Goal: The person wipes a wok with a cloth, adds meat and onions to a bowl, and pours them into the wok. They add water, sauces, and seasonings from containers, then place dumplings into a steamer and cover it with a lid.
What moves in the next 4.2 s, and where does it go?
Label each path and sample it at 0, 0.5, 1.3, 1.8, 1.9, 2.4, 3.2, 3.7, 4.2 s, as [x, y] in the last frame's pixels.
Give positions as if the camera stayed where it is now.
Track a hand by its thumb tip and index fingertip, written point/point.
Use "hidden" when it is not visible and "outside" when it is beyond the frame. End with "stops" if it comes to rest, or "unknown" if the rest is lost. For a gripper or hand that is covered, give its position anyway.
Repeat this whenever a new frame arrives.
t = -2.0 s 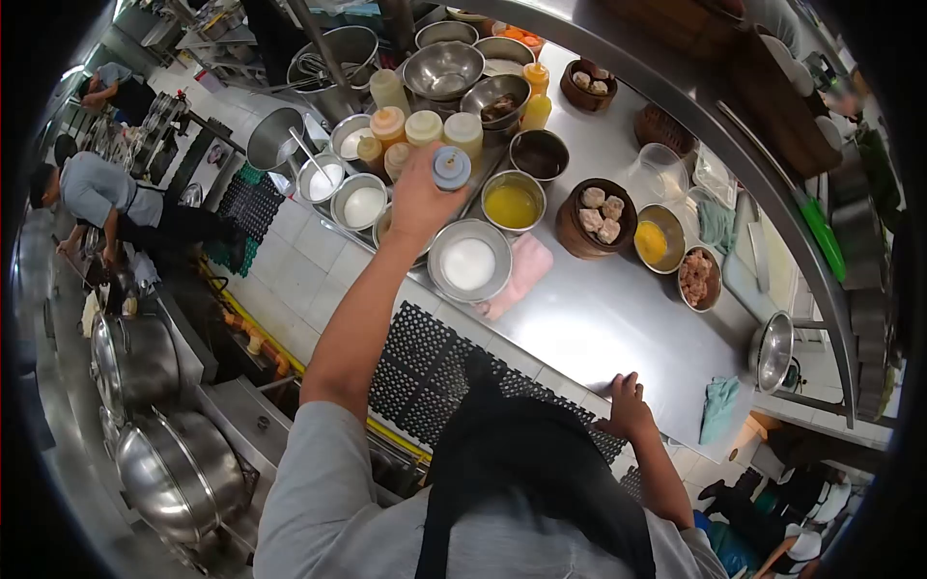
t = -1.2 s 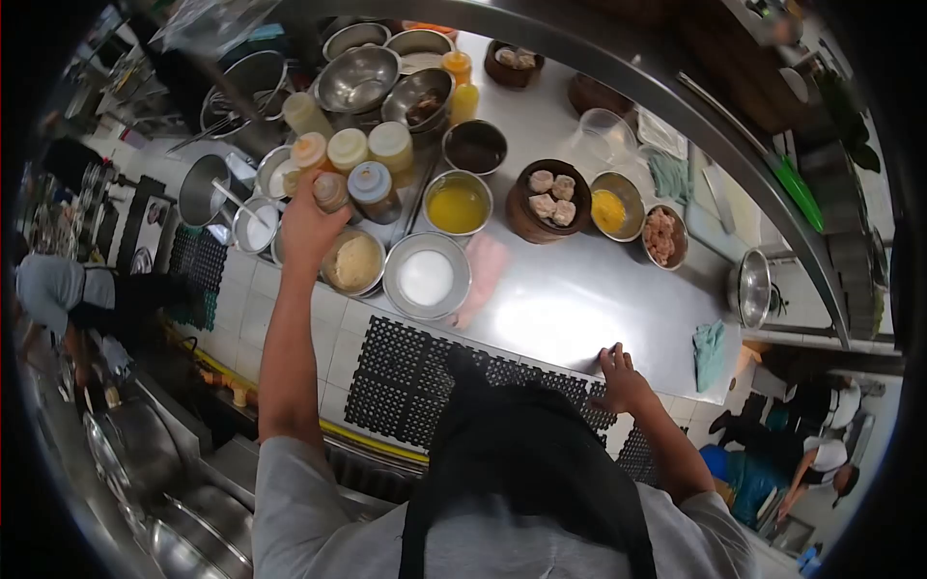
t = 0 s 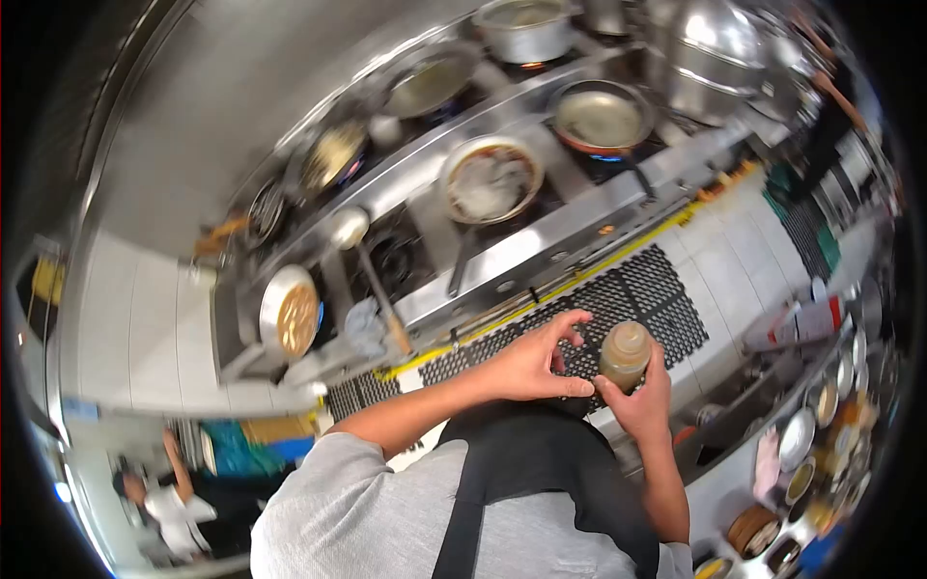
squeeze bottle of light brown sauce: [624, 356] [381, 301] [289, 319] [299, 317] [303, 322] [300, 335] [631, 443] [835, 492] [861, 412]
left hand: [586, 397]/[589, 318] [384, 393]/[392, 374] [312, 416]/[319, 410] [309, 423]/[317, 417] [309, 424]/[316, 418] [312, 393]/[311, 382] [594, 474]/[623, 433] [709, 424]/[716, 413] [783, 313]/[783, 312]
right hand: [601, 379]/[639, 333] [374, 328]/[382, 290] [277, 331]/[288, 306] [289, 329]/[299, 312] [292, 334]/[301, 316] [293, 351]/[299, 323] [619, 484]/[674, 445] unknown

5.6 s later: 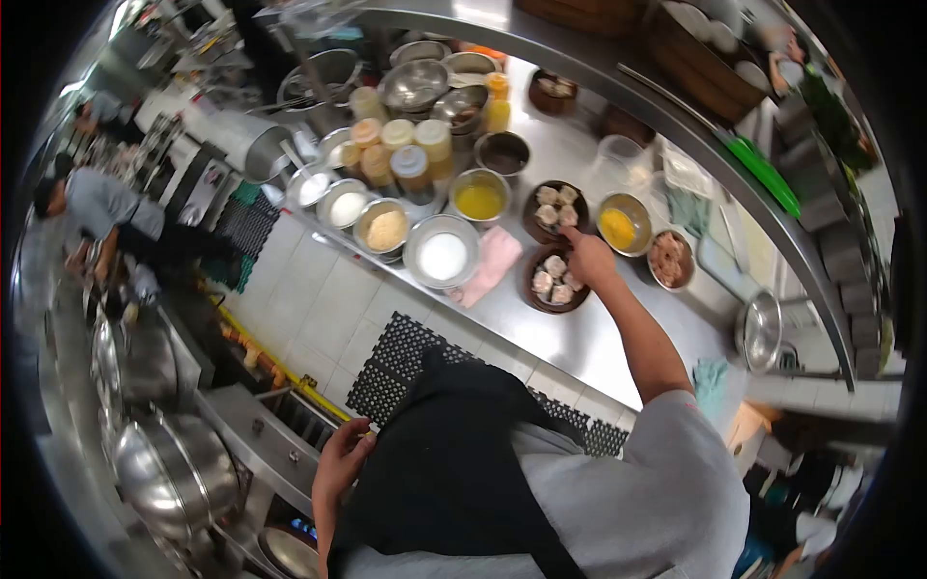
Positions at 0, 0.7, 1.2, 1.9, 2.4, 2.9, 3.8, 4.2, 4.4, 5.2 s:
bamboo basket of dumplings: [556, 279] [558, 285] [223, 353] [122, 419] [155, 434] hidden hidden hidden hidden hidden
bamboo basket of dumplings: [555, 210] [513, 196] [167, 301] [99, 452] [141, 468] [143, 471] [146, 476] hidden hidden hidden
domed steel steamer lid: [159, 472] [159, 472] [156, 472] [142, 512] [140, 509] [137, 499] [145, 510] [141, 501] [140, 487] [158, 487]
left hand: [372, 438]/[368, 424] [172, 455]/[167, 449] [116, 483]/[116, 487] [116, 541]/[118, 535] [117, 544]/[120, 539] [118, 546]/[121, 540] [122, 553]/[125, 546] [114, 538]/[116, 534] [110, 520]/[111, 518] [228, 546]/[240, 529]
right hand: [574, 253]/[566, 232] [562, 240]/[544, 209] [193, 308]/[178, 296] [101, 433]/[97, 432] [139, 452]/[140, 456] [149, 484]/[150, 478] [146, 473]/[161, 466] [152, 504]/[162, 492] [145, 494]/[157, 502] [305, 380]/[300, 365]

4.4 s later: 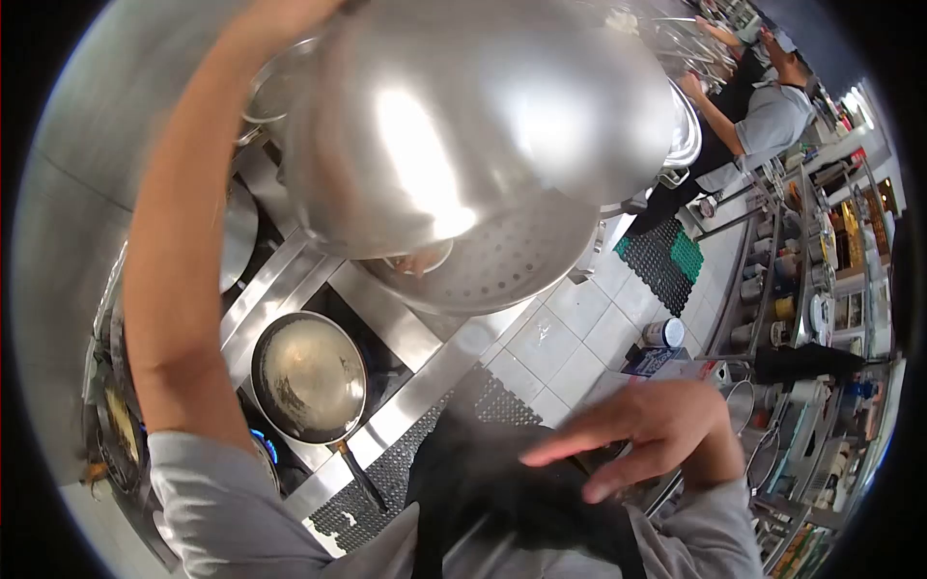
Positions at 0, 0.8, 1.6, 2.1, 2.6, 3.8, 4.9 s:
domed steel steamer lid: [456, 123] [459, 195] stops
right hand: [589, 478]/[533, 436] [580, 520]/[587, 500] [515, 536]/[523, 524] [444, 570]/[457, 557] [465, 494]/[483, 473] [457, 379]/[467, 368] [461, 444]/[462, 440]

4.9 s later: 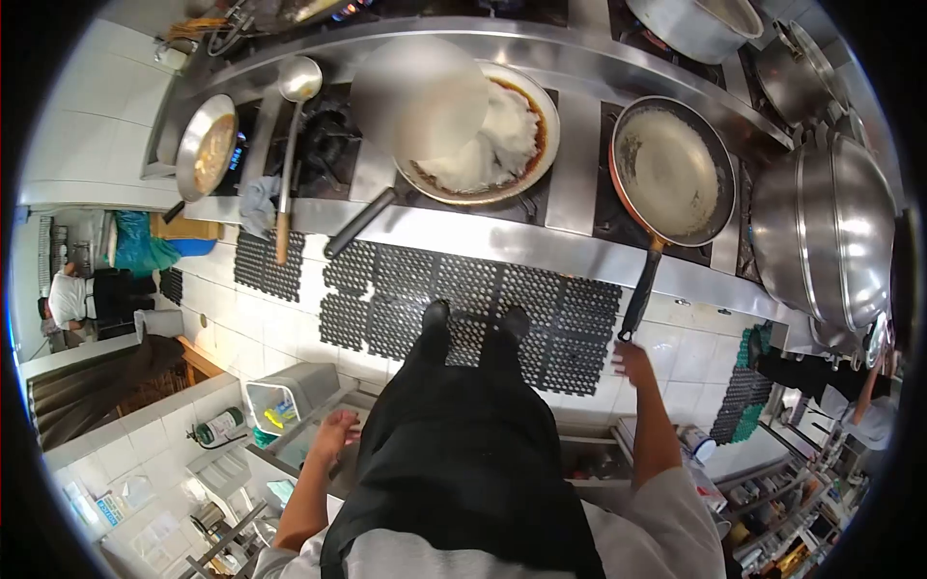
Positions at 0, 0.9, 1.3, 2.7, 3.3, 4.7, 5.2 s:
long steel ladle with wooden handle: [290, 152] [296, 152] [312, 151] [309, 153] hidden hidden hidden
left hand: [348, 411]/[354, 413] [274, 257]/[271, 260] [291, 254]/[295, 260] [298, 293]/[300, 298] [375, 213]/[379, 213] [487, 294]/[492, 280] [491, 274]/[495, 260]
right hand: [616, 347]/[614, 345] [494, 413]/[501, 406] [527, 403]/[525, 403] [460, 442]/[464, 442] [430, 465]/[435, 465] [450, 551]/[451, 540] outside/[487, 574]

